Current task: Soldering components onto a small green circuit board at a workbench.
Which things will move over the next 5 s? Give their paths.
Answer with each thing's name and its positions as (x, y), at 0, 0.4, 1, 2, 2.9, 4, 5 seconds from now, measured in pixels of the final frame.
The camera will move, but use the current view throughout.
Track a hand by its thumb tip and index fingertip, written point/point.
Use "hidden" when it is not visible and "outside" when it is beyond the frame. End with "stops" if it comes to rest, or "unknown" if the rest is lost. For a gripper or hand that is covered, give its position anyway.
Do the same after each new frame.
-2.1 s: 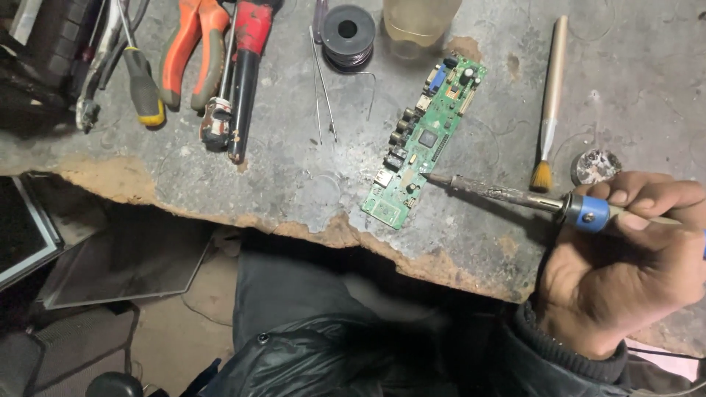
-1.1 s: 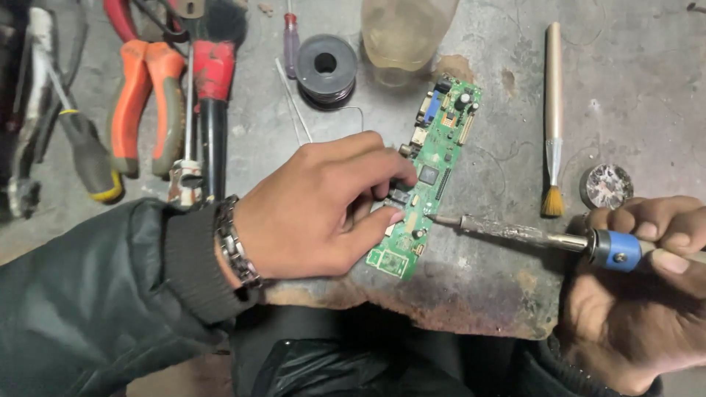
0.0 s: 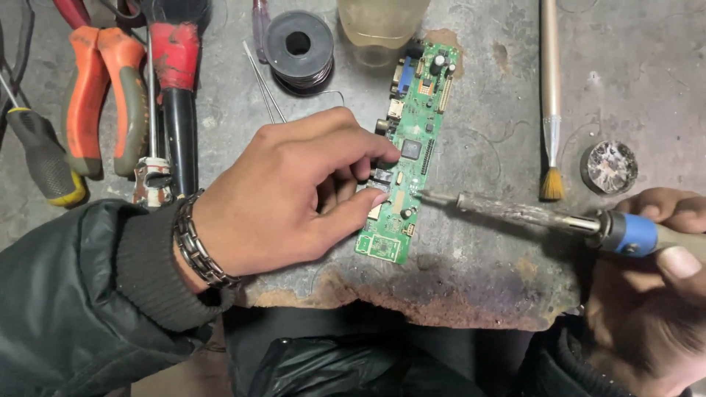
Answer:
blue-handled soldering iron: (634, 235) (645, 239) (622, 231) (629, 231) (636, 235) (610, 237) (607, 239)
green circuit board: (410, 152) (409, 153) (408, 152) (409, 153) (396, 163) (404, 160) (406, 164)
left hand: (378, 192)/(394, 157) (378, 195)/(393, 160) (378, 194)/(392, 161) (374, 183)/(400, 159) (383, 204)/(381, 169) (382, 196)/(387, 173) (380, 196)/(387, 177)
right hand: (668, 259)/(684, 224) (670, 258)/(687, 230) (657, 252)/(669, 220) (662, 248)/(674, 221) (667, 250)/(679, 224) (650, 262)/(656, 224) (645, 264)/(652, 226)

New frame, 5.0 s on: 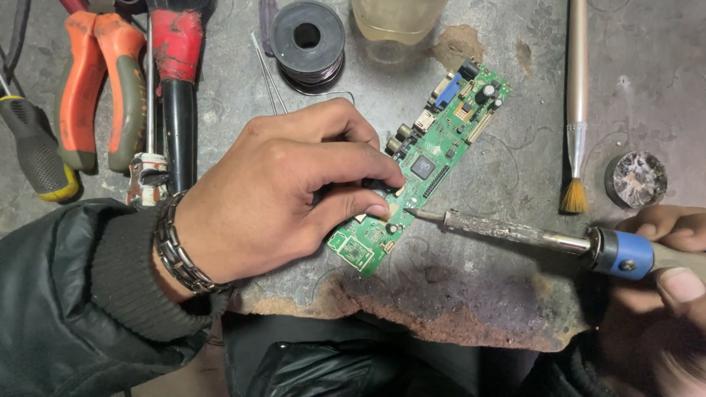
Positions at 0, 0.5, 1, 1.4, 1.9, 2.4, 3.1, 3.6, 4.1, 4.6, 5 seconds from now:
blue-handled soldering iron: (631, 256) (656, 257) (636, 255) (638, 254) (647, 254) (635, 252) (642, 251) (639, 252) (640, 248) (646, 249) (635, 245)
left hand: (392, 202)/(400, 182) (392, 202)/(401, 183) (393, 201)/(402, 180) (392, 201)/(399, 182) (371, 198)/(399, 178) (374, 191)/(402, 180) stops
right hand: (674, 285)/(681, 243) (688, 276)/(694, 246) (677, 283)/(683, 245) (675, 279)/(682, 244) (682, 276)/(681, 243) (673, 275)/(681, 243) (673, 267)/(686, 243) (677, 276)/(687, 239) (677, 273)/(688, 237) stops

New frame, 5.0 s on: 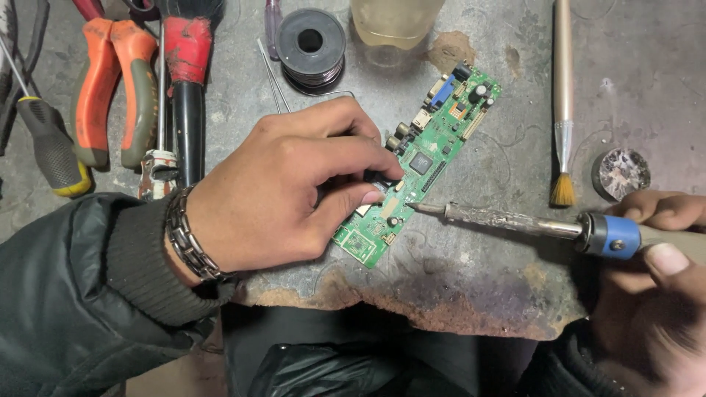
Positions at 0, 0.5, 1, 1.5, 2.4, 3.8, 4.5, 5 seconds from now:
blue-handled soldering iron: (619, 237) (626, 225) (622, 228) (621, 224) (613, 214) (605, 216) (605, 215) (616, 216)
left hand: (377, 186)/(400, 173) (370, 180)/(395, 172) (375, 180)/(398, 171) (376, 182)/(399, 172) (375, 178)/(393, 176) (373, 177)/(388, 174) (372, 188)/(384, 175) (376, 189)/(384, 177)
right hand: (660, 259)/(667, 227) (691, 242)/(697, 220) (674, 251)/(678, 224) (673, 245)/(675, 220) (653, 220)/(673, 215) (641, 219)/(667, 212) (647, 230)/(666, 218) (661, 224)/(677, 221)

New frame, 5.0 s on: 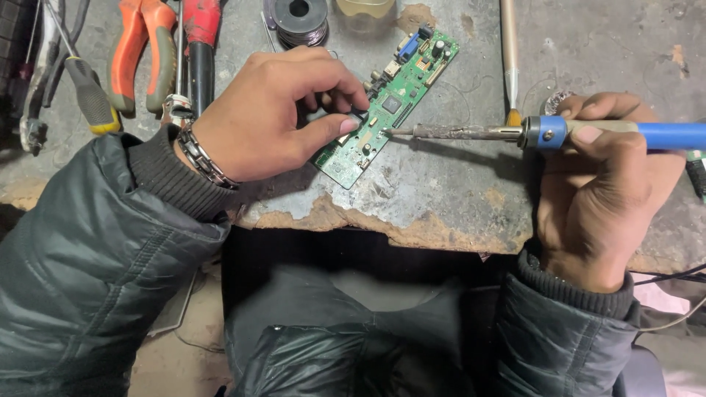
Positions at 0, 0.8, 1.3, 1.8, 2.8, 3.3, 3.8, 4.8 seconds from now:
blue-handled soldering iron: (550, 132) (547, 134) (542, 137) (542, 137) (565, 142) (552, 145) (562, 149) (553, 150)
green circuit board: (389, 107) (389, 107) (389, 108) (390, 107) (387, 101) (387, 89) (386, 73) (385, 76)
left hand: (354, 122)/(360, 110) (353, 123)/(359, 111) (354, 123)/(360, 108) (353, 123)/(362, 107) (352, 116)/(361, 104) (351, 106)/(361, 95) (350, 88)/(361, 82) (349, 92)/(362, 87)
right hand: (583, 132)/(596, 129) (579, 134)/(592, 132) (575, 134)/(588, 132) (572, 137)/(583, 128) (599, 148)/(612, 134) (584, 151)/(594, 134) (594, 154)/(604, 134) (584, 153)/(593, 136)

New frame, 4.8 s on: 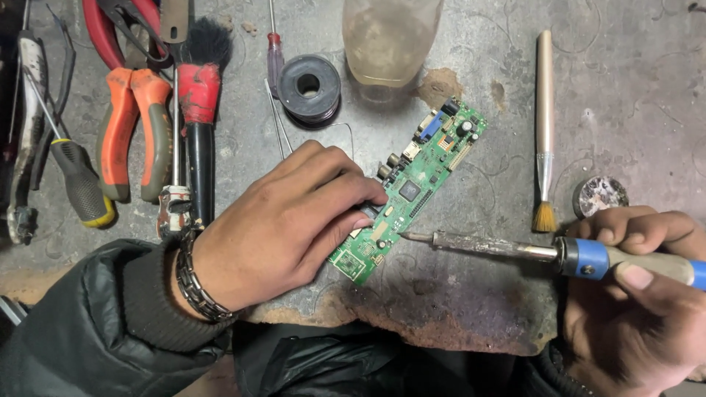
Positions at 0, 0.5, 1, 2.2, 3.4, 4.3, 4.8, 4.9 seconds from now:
blue-handled soldering iron: (590, 259) (587, 262) (585, 259) (595, 264) (595, 264) (604, 265) (595, 261) (593, 261)
left hand: (368, 217)/(381, 197) (369, 220)/(380, 197) (367, 220)/(380, 199) (378, 236)/(369, 206) stops
right hand: (628, 278)/(638, 252) (628, 282)/(633, 254) (624, 281)/(631, 254) (635, 281)/(647, 256) (634, 285)/(648, 260) (640, 284)/(656, 258) (632, 280)/(647, 253) (631, 280)/(645, 254)

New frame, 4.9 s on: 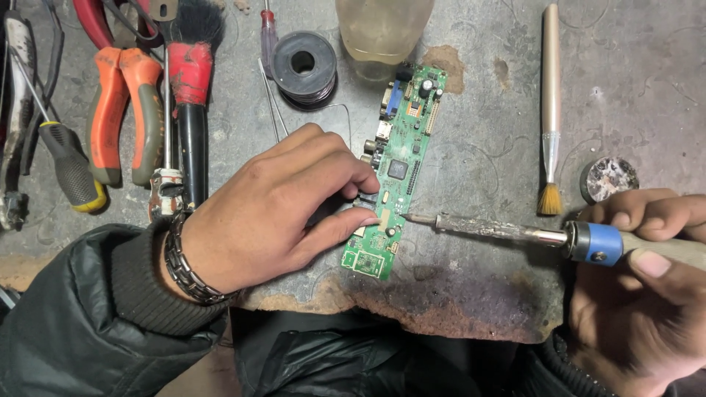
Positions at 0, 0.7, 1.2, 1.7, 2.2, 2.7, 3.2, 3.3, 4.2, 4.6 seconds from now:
blue-handled soldering iron: (602, 244) (606, 240) (603, 243) (608, 243) (604, 243) (606, 243) (604, 243) (610, 243) (620, 242) (607, 243)
right hand: (643, 262)/(659, 236) (648, 259)/(664, 231) (641, 261)/(660, 233) (646, 262)/(663, 236) (643, 264)/(660, 237) (644, 263)/(663, 234) (642, 264)/(659, 235) (651, 262)/(669, 236) (655, 260)/(675, 233) (646, 262)/(662, 235)

